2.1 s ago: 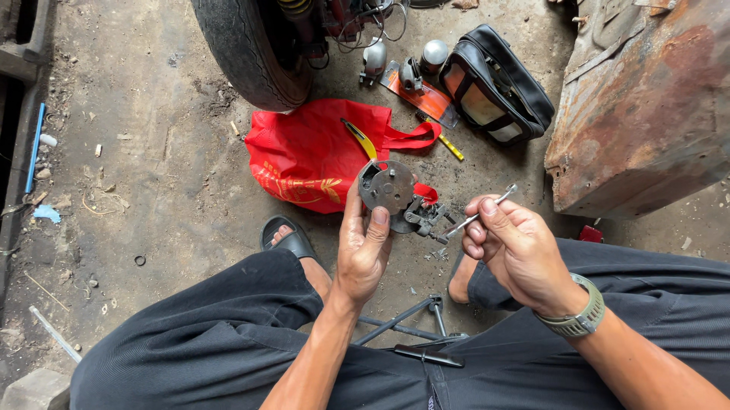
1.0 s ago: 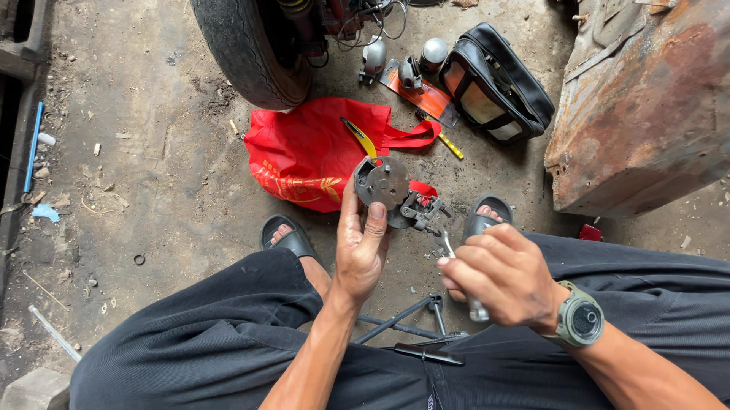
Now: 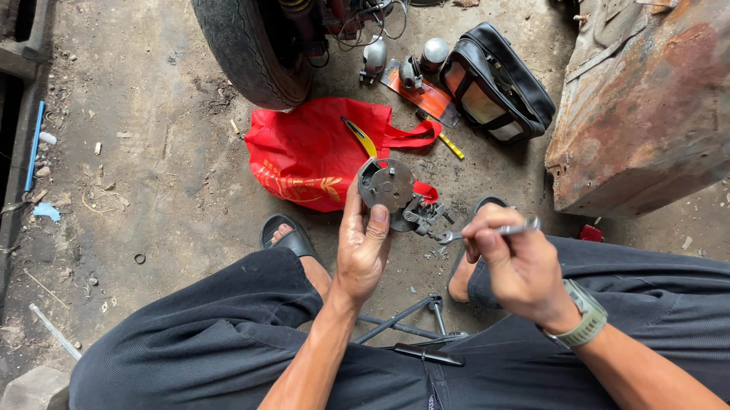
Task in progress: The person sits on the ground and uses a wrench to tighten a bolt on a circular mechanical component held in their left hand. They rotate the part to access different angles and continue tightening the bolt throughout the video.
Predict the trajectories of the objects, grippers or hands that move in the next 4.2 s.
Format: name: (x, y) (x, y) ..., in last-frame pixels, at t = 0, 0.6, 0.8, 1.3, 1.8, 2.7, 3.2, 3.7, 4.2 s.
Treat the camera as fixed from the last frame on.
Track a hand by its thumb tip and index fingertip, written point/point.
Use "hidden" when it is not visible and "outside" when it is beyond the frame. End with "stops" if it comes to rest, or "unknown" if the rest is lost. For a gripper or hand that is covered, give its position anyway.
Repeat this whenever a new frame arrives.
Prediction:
small silver wrench: (490, 231) (497, 218) (489, 208) (485, 217) (454, 280) (483, 211) (474, 216) (475, 218) (459, 276)
right hand: (482, 231)/(464, 231) (496, 218)/(473, 221) (495, 200)/(473, 209) (483, 215)/(463, 221) (437, 288)/(431, 274) (494, 199)/(468, 209) (485, 202)/(462, 213) (485, 205)/(460, 216) (441, 278)/(437, 262)

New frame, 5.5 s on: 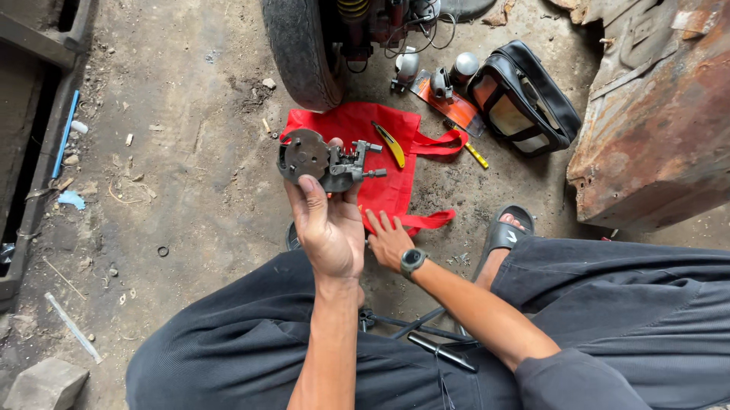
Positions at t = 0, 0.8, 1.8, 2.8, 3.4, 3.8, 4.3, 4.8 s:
circular metal mechanical component: (322, 161) (324, 180) (324, 172) (313, 178) (314, 160) stops
yellow and black utility knife: (390, 145) (390, 145) (390, 145) (390, 145) (403, 131) (416, 125) (394, 120) (393, 105)
small dark metal housing: (441, 84) (461, 88) (381, 120) (364, 126) stops
rounded silver metal housing: (405, 67) (405, 67) (405, 67) (424, 78) (391, 138) (387, 144) (386, 141) (390, 116)
left hand: (304, 178)/(293, 146) (311, 198)/(304, 164) (309, 186)/(311, 157) (298, 189)/(313, 166) (301, 170)/(300, 148) stops
right hand: (370, 245)/(377, 239) (471, 106)/(473, 101) (377, 133)/(395, 118) (420, 85)/(428, 100) (401, 150)/(405, 133) (414, 144)/(427, 141) (393, 140)/(406, 133) (395, 126)/(406, 118)

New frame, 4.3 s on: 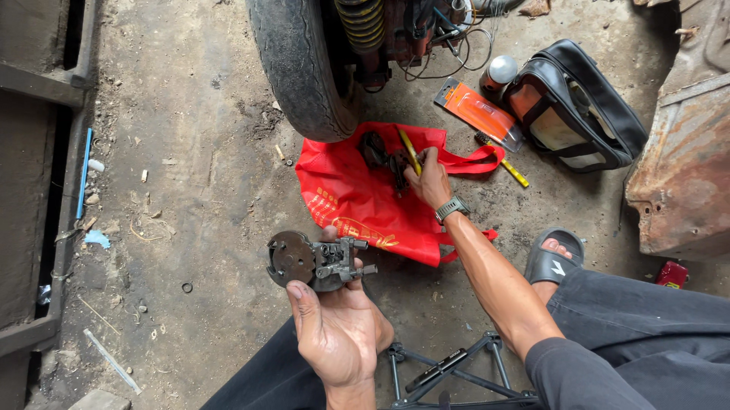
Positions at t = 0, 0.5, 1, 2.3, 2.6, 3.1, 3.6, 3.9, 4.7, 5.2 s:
circular metal mechanical component: (313, 261) (309, 261) (332, 267) (433, 288) (435, 284) (430, 279) (427, 283) (445, 288) stops
small silver wrench: hidden hidden hidden (578, 394) (577, 386) (524, 377) (551, 361) (546, 289) (566, 336) (602, 370)
yellow and black utility knife: (409, 150) (408, 132) (402, 171) (429, 206) stops
rounded silver metal housing: (400, 169) (405, 142) (414, 159) stops
left hand: (295, 285)/(291, 241) (292, 286)/(288, 242) (316, 293)/(305, 253) (416, 308)/(389, 265) (423, 305)/(394, 264) (418, 297)/(393, 258) (415, 300)/(392, 259) (427, 304)/(411, 256) (436, 299)/(422, 251) (433, 297)/(420, 252)
right hand: (409, 168)/(423, 159) (411, 151)/(423, 142) (403, 187)/(416, 175) (571, 409)/(553, 378) (570, 401)/(552, 368) (509, 387)/(499, 368) (533, 366)/(521, 349) (563, 280)/(533, 281) (566, 338)/(539, 327) (597, 376)/(568, 351)

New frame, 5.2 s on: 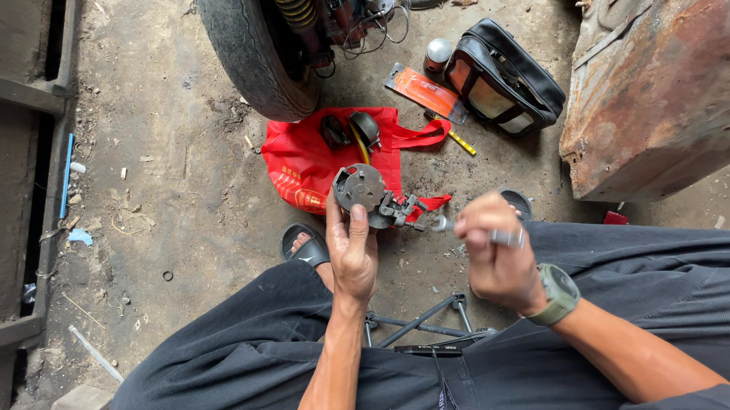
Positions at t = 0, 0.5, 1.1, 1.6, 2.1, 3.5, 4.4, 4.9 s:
small silver wrench: (479, 231) (454, 205) (457, 213) (470, 264) (459, 205) (462, 216) (459, 211) (445, 219)
right hand: (473, 234)/(456, 225) (463, 192)/(446, 201) (461, 210)/(444, 217) (460, 274)/(442, 262) (469, 191)/(450, 202) (469, 206)/(449, 219) (464, 205)/(444, 213) (454, 206)/(435, 218)

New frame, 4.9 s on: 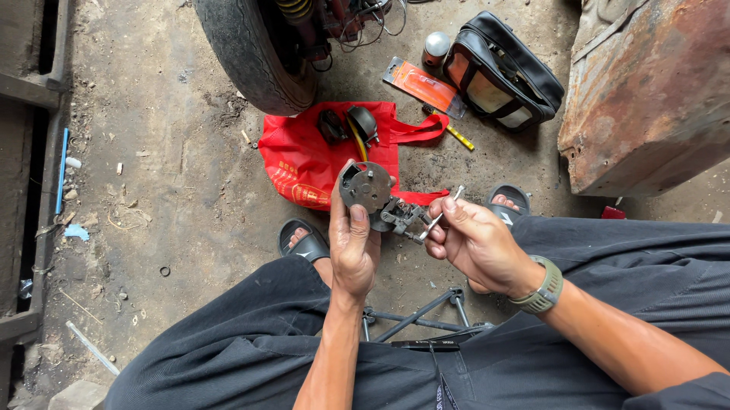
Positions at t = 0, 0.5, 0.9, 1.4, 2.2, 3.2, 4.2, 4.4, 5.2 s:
small silver wrench: (441, 214) (418, 268) (464, 224) (447, 206) (416, 267) (454, 202) (466, 198) (453, 203) (435, 288)
right hand: (450, 201)/(432, 213) (403, 276)/(399, 263) (464, 224)/(442, 231) (455, 192)/(436, 202) (408, 271)/(403, 263) (462, 194)/(440, 206) (473, 191)/(453, 202) (462, 192)/(441, 203) (425, 297)/(418, 284)

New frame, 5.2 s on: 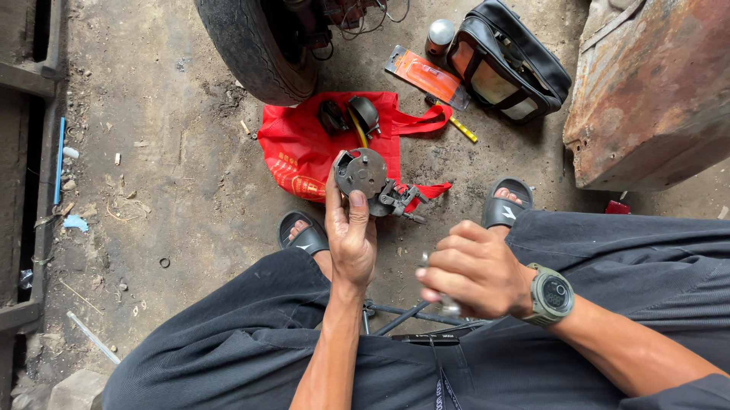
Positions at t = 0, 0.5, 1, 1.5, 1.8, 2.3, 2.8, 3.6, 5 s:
small silver wrench: (437, 285) (463, 195) (446, 205) (457, 233) (448, 282) (453, 198) (449, 203) (472, 190) (476, 208)
right hand: (426, 293)/(420, 280) (472, 184)/(449, 197) (453, 188)/(432, 203) (444, 237)/(430, 228) (428, 289)/(421, 271) (460, 184)/(439, 195) (455, 191)/(436, 204) (479, 181)/(462, 191) (472, 206)/(450, 215)

